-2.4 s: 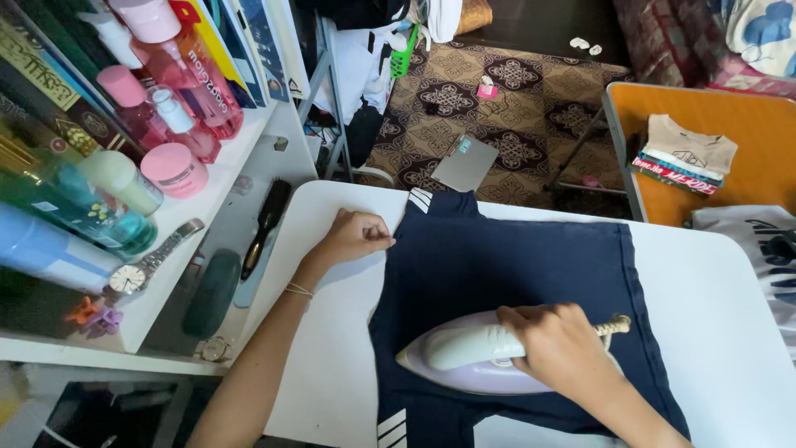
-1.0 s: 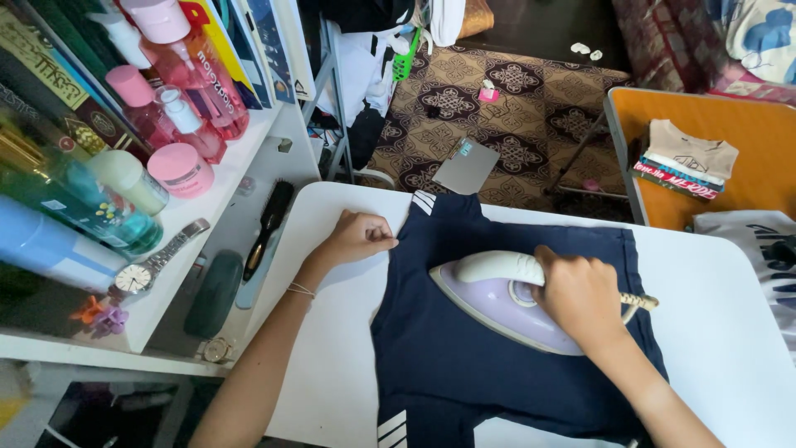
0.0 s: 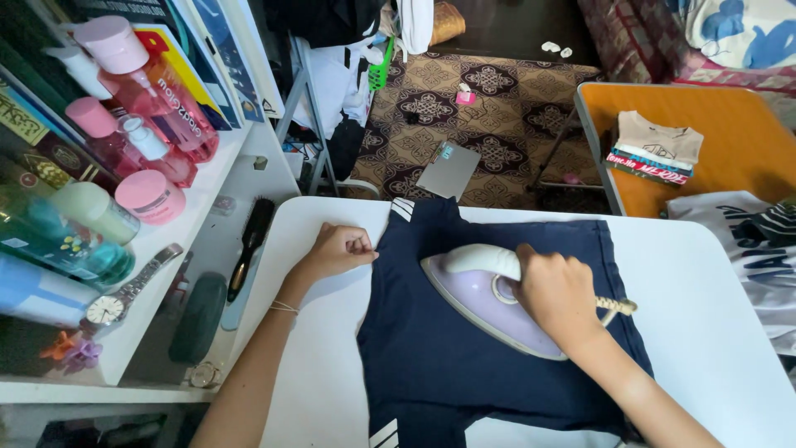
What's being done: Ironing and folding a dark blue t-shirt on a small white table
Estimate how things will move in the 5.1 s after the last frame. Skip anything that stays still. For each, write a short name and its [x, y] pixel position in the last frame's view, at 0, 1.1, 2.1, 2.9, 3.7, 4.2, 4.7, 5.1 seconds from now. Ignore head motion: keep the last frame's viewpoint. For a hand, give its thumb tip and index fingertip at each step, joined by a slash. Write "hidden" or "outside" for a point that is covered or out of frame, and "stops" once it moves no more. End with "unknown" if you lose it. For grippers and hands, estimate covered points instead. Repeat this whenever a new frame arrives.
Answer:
purple and white iron: [495, 296] [475, 261] [546, 283] [460, 270] [453, 267] [459, 275] [464, 280] [453, 262]
right hand: [511, 279]/[526, 267] [489, 241]/[500, 231] [574, 263]/[584, 258] [475, 247]/[484, 238] [466, 247]/[477, 237] [474, 253]/[483, 243] [485, 254]/[492, 249] [473, 238]/[482, 233]

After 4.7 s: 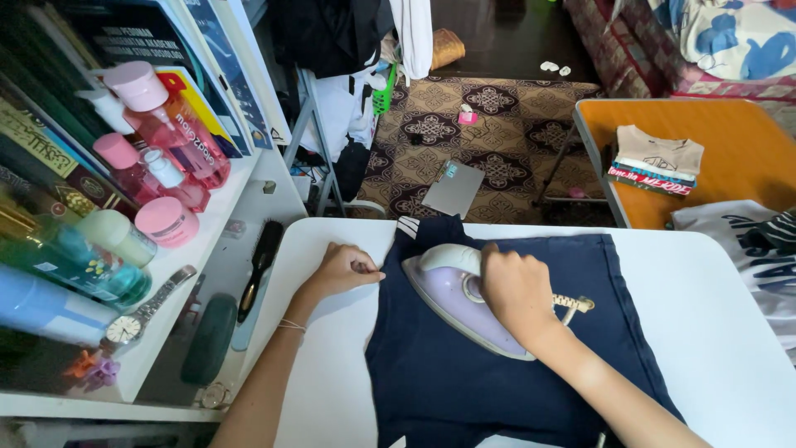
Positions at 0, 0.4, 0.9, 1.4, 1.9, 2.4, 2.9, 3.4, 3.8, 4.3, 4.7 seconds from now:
purple and white iron: [468, 296] [457, 279] [478, 308] [487, 337] [461, 296] [510, 356] [491, 313] [500, 297] [571, 303] [560, 308] [482, 296]
right hand: [487, 270]/[495, 265] [475, 254]/[484, 250] [494, 285]/[504, 276] [513, 307]/[520, 307] [474, 272]/[486, 265] [544, 330]/[549, 329] [518, 284]/[526, 281] [528, 269]/[535, 262] [609, 279]/[614, 284] [582, 289]/[600, 283] [499, 271]/[510, 265]

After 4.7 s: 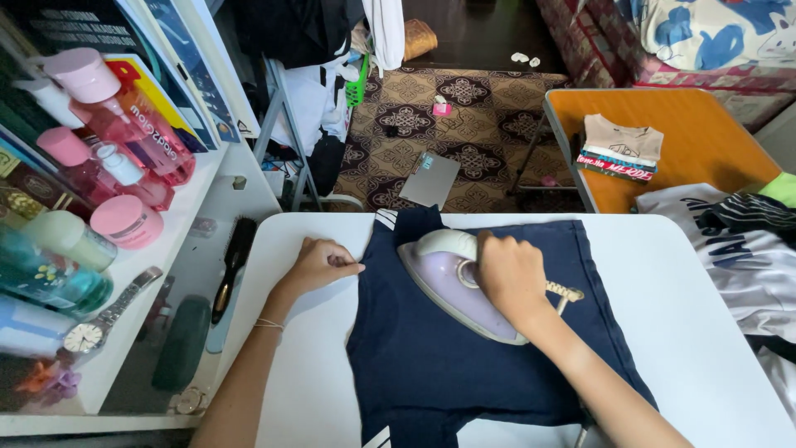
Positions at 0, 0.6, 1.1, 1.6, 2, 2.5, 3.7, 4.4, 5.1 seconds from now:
purple and white iron: [461, 284] [472, 314] [471, 356] [439, 367] [443, 360] [465, 347] [452, 289] [511, 358] [497, 268]
right hand: [477, 258]/[488, 251] [486, 299]/[497, 282] [501, 343]/[483, 307] [472, 354]/[450, 332] [470, 351]/[450, 313] [493, 336]/[478, 301] [462, 270]/[474, 255] [535, 347]/[535, 317] [513, 252]/[511, 229]

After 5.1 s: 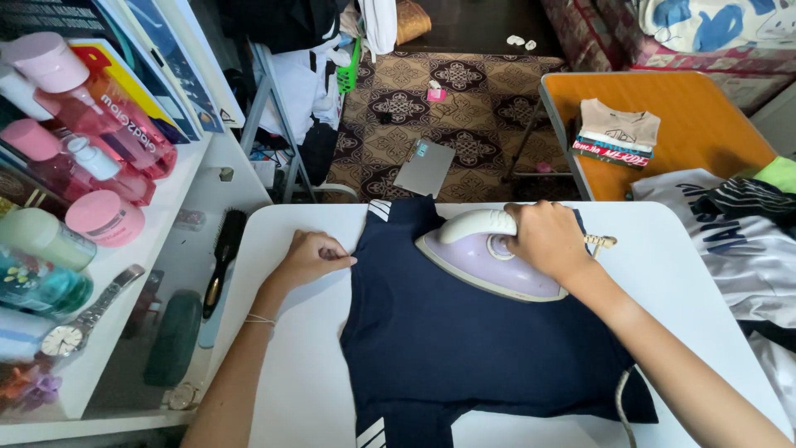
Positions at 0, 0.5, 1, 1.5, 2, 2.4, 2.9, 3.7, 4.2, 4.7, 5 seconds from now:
purple and white iron: [494, 255] [531, 344] [547, 280] [545, 246] [567, 342] [562, 318] [529, 241] [428, 250] [478, 285] [489, 338] [485, 336]
right hand: [510, 239]/[507, 216] [565, 338]/[548, 304] [566, 268]/[565, 242] [561, 228]/[560, 212] [597, 331]/[587, 303] [589, 309]/[585, 280] [544, 222]/[545, 204] [437, 233]/[448, 220] [486, 268]/[484, 243] [516, 321]/[492, 286] [518, 328]/[494, 287]

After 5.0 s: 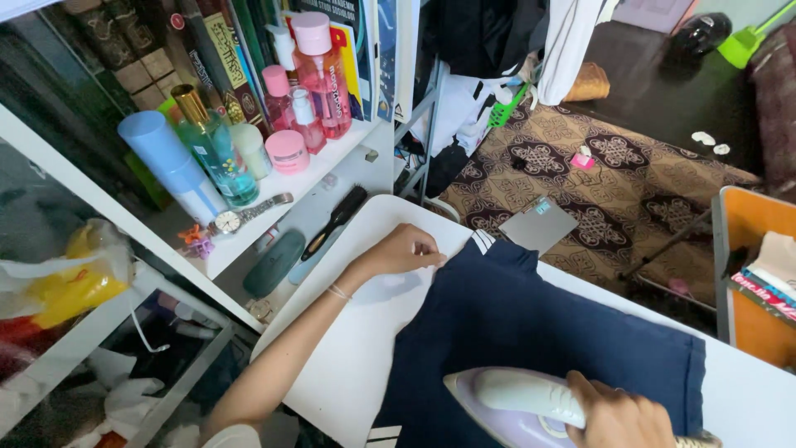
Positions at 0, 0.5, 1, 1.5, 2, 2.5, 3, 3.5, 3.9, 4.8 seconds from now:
purple and white iron: [537, 412] [612, 375] [562, 405] [492, 416] [583, 425] [670, 389] outside outside outside outside
right hand: [578, 425]/[570, 370] [616, 361]/[628, 339] [575, 383]/[576, 363] [508, 388]/[511, 369] [591, 399]/[610, 390] [676, 367]/[686, 353] outside outside outside outside

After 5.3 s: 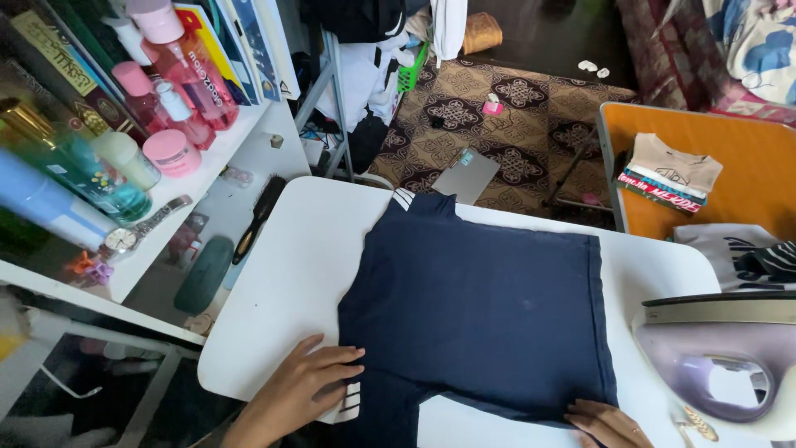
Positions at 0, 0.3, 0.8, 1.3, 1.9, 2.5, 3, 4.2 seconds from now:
dark blue t-shirt: [475, 314] [470, 313] [479, 300] [471, 296] [480, 296] [483, 293] [477, 294] [474, 289]
left hand: [345, 392]/[359, 370] [335, 389]/[355, 360] [356, 317]/[350, 317] [346, 302]/[345, 302] [344, 320]/[337, 315] [346, 318]/[337, 323] [342, 323]/[336, 324] [375, 283]/[372, 255]
right hand: [577, 429]/[571, 413] [572, 424]/[568, 402] [581, 364]/[602, 341] [601, 374]/[619, 355] [400, 278]/[404, 263] [389, 261]/[400, 253] [467, 288]/[471, 269] [493, 366]/[489, 335]

